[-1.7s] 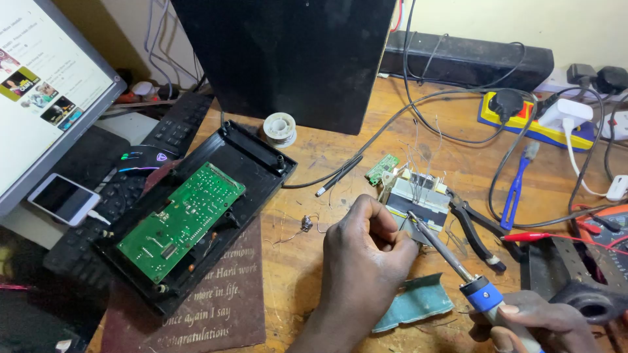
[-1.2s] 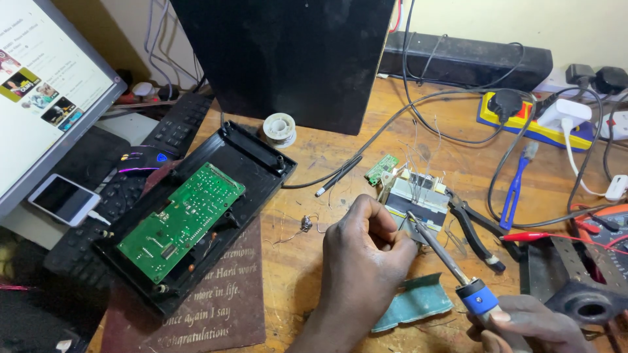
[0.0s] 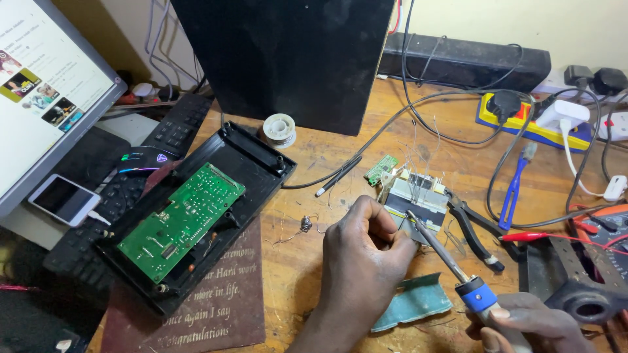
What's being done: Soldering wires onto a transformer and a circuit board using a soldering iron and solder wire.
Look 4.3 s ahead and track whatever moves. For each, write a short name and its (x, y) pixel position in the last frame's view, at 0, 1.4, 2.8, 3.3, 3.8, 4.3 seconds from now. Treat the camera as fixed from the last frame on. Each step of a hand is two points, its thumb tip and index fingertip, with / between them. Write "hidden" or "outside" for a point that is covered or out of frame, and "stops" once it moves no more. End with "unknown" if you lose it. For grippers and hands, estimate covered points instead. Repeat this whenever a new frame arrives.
right hand: (482, 337)/(493, 313) (483, 345)/(491, 318) (482, 340)/(494, 316) (483, 344)/(497, 314) (501, 340)/(497, 318) (489, 337)/(504, 313)

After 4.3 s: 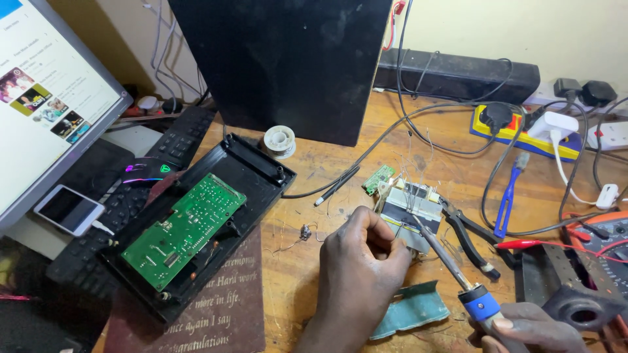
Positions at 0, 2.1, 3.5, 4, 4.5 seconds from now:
blue and grey soldering iron: (479, 303) (479, 304) hidden hidden (478, 339)
short piece of solder wire: (398, 230) (399, 231) (383, 198) hidden hidden
left hand: (395, 243)/(385, 243) (393, 249)/(391, 256) (386, 222)/(387, 178) (368, 211)/(373, 194) (369, 179)/(365, 171)
right hand: (484, 344)/(497, 320) (501, 329)/(483, 320) unknown

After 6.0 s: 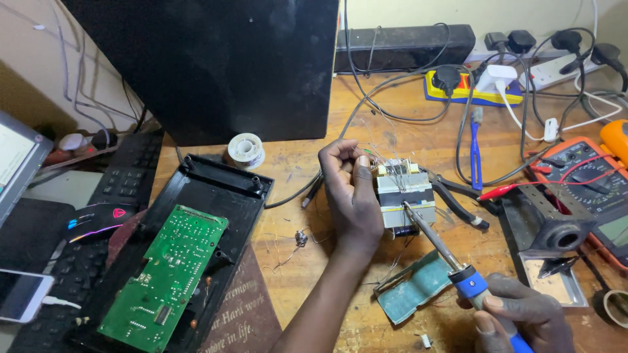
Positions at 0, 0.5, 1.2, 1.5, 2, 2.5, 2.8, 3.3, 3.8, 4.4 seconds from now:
blue and grey soldering iron: (468, 281) (466, 283) (467, 282) (466, 283) (466, 284) (463, 284) (465, 284) (463, 284) (466, 286) (495, 266)
right hand: (483, 320)/(485, 297) (477, 313)/(486, 300) (479, 317)/(486, 299) (473, 312)/(486, 300) (471, 313)/(488, 305) (469, 314)/(484, 306) (471, 316)/(485, 305) (469, 315)/(483, 306) (469, 316)/(487, 311) (499, 303)/(523, 286)

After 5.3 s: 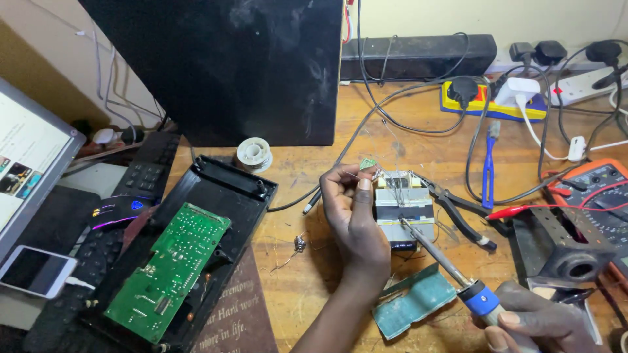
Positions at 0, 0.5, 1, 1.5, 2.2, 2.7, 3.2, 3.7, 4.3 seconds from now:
blue and grey soldering iron: (479, 299) (479, 300) (478, 299) (480, 299) (464, 301) (477, 298) (514, 211) (451, 173) (436, 173)
transformer with wire leads: (403, 211) (404, 211) (403, 211) (404, 212) (403, 213) (403, 212) (410, 216) (413, 215) (391, 199)
left hand: (362, 179)/(356, 172) (362, 181)/(356, 173) (362, 180)/(358, 172) (362, 181)/(357, 173) (360, 172)/(360, 168) (360, 167)/(359, 166) (358, 221)/(366, 210) (391, 245)/(389, 248) (355, 209)/(356, 206)
right hand: (494, 322)/(488, 313) (490, 328)/(498, 312) (491, 323)/(491, 311) (491, 324)/(489, 313) (466, 326)/(481, 326) (480, 326)/(500, 318) (508, 255)/(539, 231) (436, 254)/(465, 190) (398, 243)/(453, 185)

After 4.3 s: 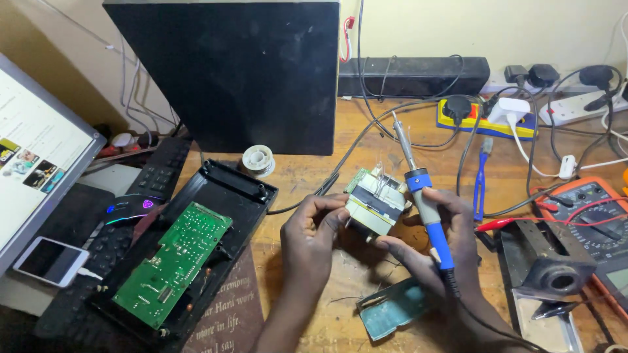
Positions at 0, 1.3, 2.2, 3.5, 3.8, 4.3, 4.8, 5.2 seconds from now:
blue and grey soldering iron: (419, 181) (422, 241) (423, 245) (429, 243) (433, 244) (428, 246) (431, 250) (462, 239)
left hand: (343, 211)/(344, 209) (338, 204)/(332, 194) (338, 205)/(332, 192) (340, 204)/(332, 188) (332, 205)/(329, 194) (340, 205)/(338, 194) (337, 204)/(335, 198) (328, 204)/(325, 190)
right hand: (383, 245)/(434, 193) (437, 262)/(438, 244) (434, 261)/(439, 246) (442, 266)/(447, 247) (447, 266)/(444, 249) (440, 265)/(444, 248) (445, 271)/(442, 252) (473, 257)/(468, 241)

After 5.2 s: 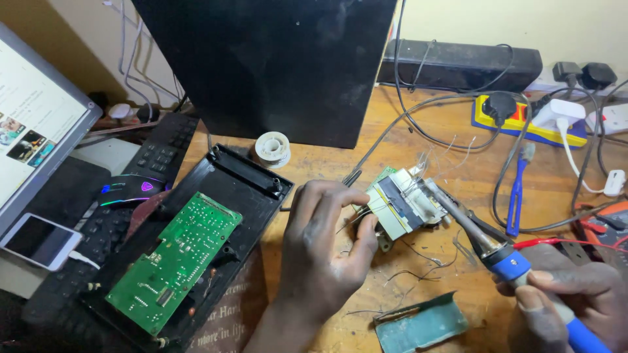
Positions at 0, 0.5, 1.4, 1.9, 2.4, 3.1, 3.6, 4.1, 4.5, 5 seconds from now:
blue and grey soldering iron: (507, 264) (602, 249) (556, 240) (557, 244) (508, 266) (468, 282) (466, 282) stops
short piece of solder wire: (353, 220) (396, 240) (486, 282) (476, 282) (439, 251) (385, 206) stops
left hand: (368, 220)/(367, 204) (397, 286)/(395, 268) (463, 285)/(453, 305) (503, 316)/(475, 289) (389, 225)/(390, 237) (376, 206)/(376, 218) stops
right hand: (520, 286)/(514, 267) outside (526, 293)/(590, 267) (512, 286)/(587, 269) (515, 304)/(541, 284) (479, 311)/(490, 293) (476, 308)/(489, 294) (477, 309)/(491, 295) (476, 308)/(490, 294) (469, 313)/(483, 296)

